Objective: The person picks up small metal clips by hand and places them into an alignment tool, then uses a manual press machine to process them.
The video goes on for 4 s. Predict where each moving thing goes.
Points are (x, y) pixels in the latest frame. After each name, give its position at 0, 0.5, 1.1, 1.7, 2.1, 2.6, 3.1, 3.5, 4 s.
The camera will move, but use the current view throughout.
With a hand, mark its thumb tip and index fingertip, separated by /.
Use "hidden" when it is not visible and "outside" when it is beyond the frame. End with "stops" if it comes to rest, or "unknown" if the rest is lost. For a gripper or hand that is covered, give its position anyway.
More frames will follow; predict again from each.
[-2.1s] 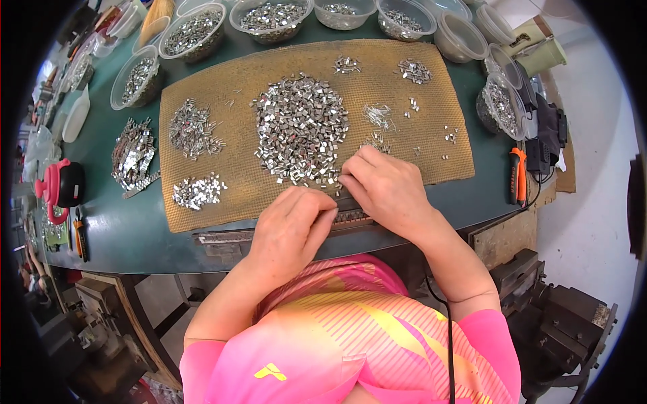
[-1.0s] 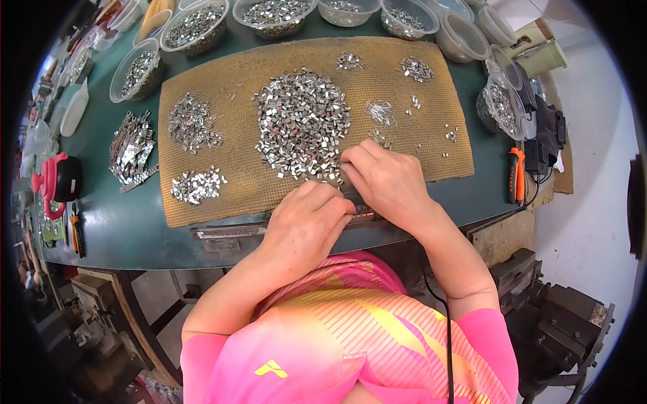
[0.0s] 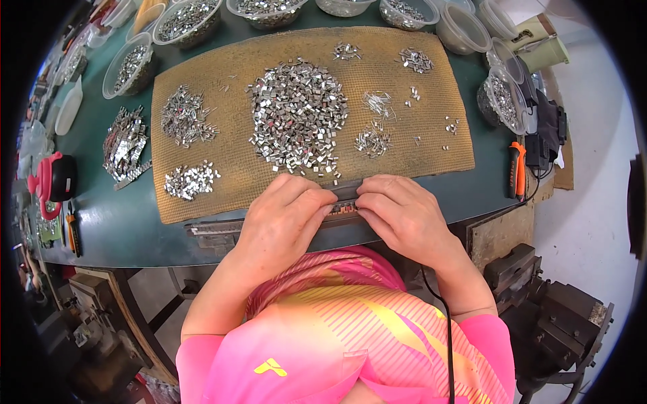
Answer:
left hand: (323, 208)/(329, 199) (321, 203)/(324, 192) (344, 216)/(355, 204) (322, 202)/(329, 191) (300, 189)/(307, 176) (315, 179)/(315, 172) (318, 175)/(319, 165) (317, 175)/(319, 166) (312, 179)/(313, 170)
right hand: (364, 212)/(364, 201) (370, 206)/(370, 195) (375, 208)/(373, 197) (369, 203)/(370, 196) (359, 193)/(361, 184) (345, 176)/(350, 168) (347, 180)/(351, 170) (354, 189)/(358, 181) (351, 200)/(351, 193)

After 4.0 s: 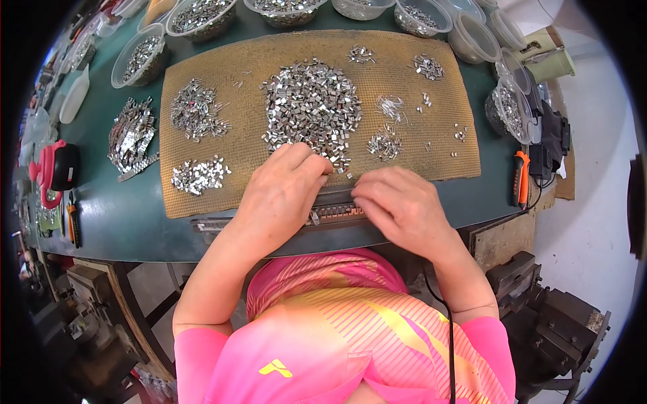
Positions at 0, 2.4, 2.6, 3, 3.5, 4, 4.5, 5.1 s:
left hand: (322, 180)/(324, 171) (336, 212)/(341, 202) (341, 202)/(357, 193) (335, 201)/(345, 193) (303, 201)/(304, 192) (317, 216)/(322, 207) (322, 183)/(323, 169) (318, 179)/(316, 172)
right hand: (360, 202)/(361, 195) (367, 187)/(366, 179) (369, 175)/(369, 168) (361, 167)/(361, 160) (348, 173)/(355, 166) (358, 182)/(360, 173) (356, 184)/(361, 177) (342, 214)/(343, 204)

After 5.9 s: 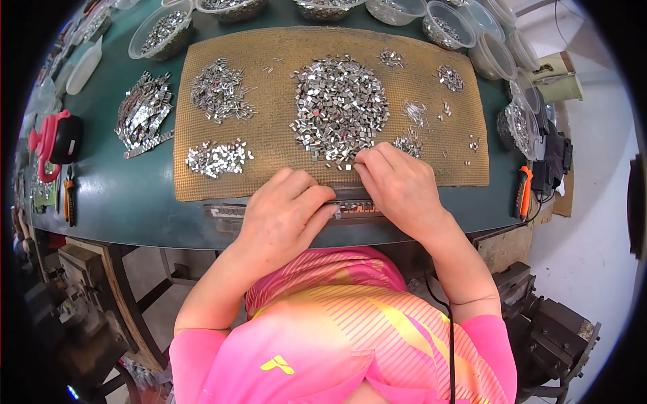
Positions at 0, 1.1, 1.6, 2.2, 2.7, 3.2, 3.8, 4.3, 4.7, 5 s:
long metal alignment jig with hinged bar: (350, 209) (350, 209) (350, 209) (355, 211) (359, 210) (379, 211) (361, 228) (352, 218) (358, 216) (358, 216)
left hand: (330, 208)/(327, 199) (333, 205)/(330, 197) (332, 203)/(329, 196) (239, 222)/(225, 201) (271, 281)/(254, 263) (356, 226)/(372, 198) (318, 240)/(320, 221) (300, 221)/(298, 204) (221, 167)/(216, 159) (256, 131)/(250, 122)
right hand: (361, 169)/(368, 168) (355, 208)/(358, 196) (368, 213)/(362, 201) (394, 210)/(401, 195) (420, 206)/(420, 191) (415, 214)/(417, 198) (392, 251)/(386, 203) (406, 76)/(407, 66) (411, 76)/(414, 73) (409, 78)/(413, 75)

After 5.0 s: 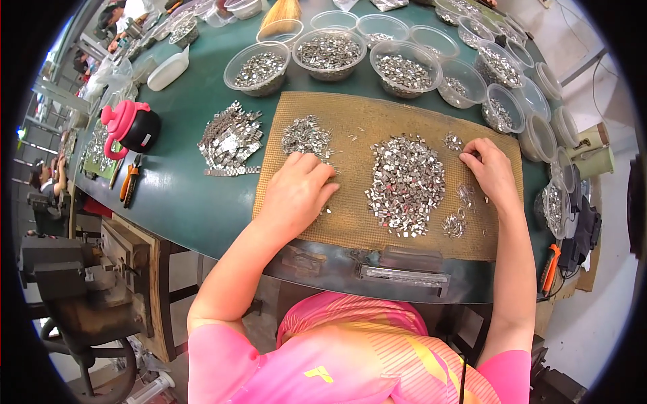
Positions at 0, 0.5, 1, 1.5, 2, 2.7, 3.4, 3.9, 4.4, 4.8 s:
left hand: (332, 184)/(329, 174) (321, 166)/(318, 161) (328, 191)/(328, 185) (353, 234)/(352, 227) (360, 240)/(362, 232) (358, 243)/(363, 223) (379, 264)/(382, 257) (381, 273)/(386, 269) (378, 271)/(387, 260) (328, 170)/(328, 163)
right hand: (464, 155)/(468, 153) (464, 212)/(468, 211) (448, 265)/(454, 259) (458, 253)/(462, 248) (432, 278)/(436, 274) (431, 283)/(432, 276) (466, 220)/(469, 216) (472, 234)/(476, 236) (469, 241)/(472, 239) (468, 240)/(471, 238)

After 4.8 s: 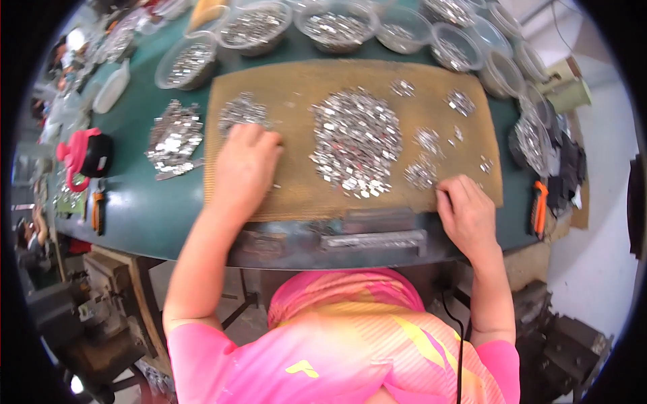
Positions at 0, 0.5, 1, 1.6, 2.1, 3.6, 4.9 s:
left hand: (276, 149)/(274, 141) (274, 147)/(270, 142) (268, 168)/(265, 161) (288, 205)/(287, 197) (298, 210)/(298, 202) (349, 242)/(351, 235) (357, 251)/(362, 242)
right hand: (443, 193)/(446, 190) (409, 244)/(410, 238) (410, 246)/(410, 239) (433, 201)/(427, 182) (447, 182)/(447, 172) (407, 247)/(407, 238) (419, 232)/(422, 220)

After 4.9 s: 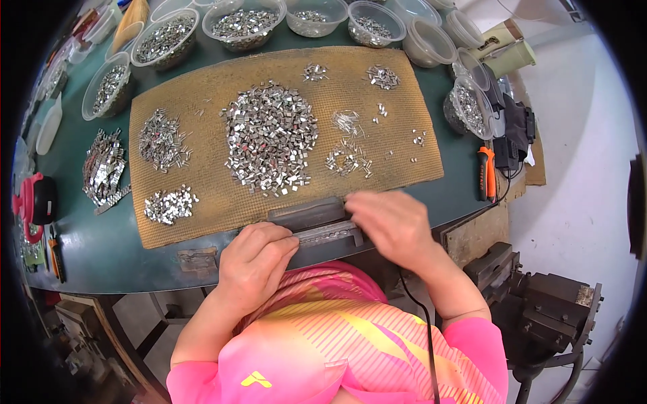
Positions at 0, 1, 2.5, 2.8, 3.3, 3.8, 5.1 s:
left hand: (293, 249)/(293, 241) (290, 249)/(295, 237) (309, 251)/(305, 233) (307, 250)/(304, 231) (195, 202)/(185, 189) (174, 165)/(168, 160) (152, 167)/(149, 159)
right hand: (355, 219)/(355, 206) (377, 171)/(381, 166) (318, 213)/(312, 205) (225, 166)/(218, 155) (214, 147)/(213, 140) (215, 155)/(214, 148) (329, 206)/(324, 197)

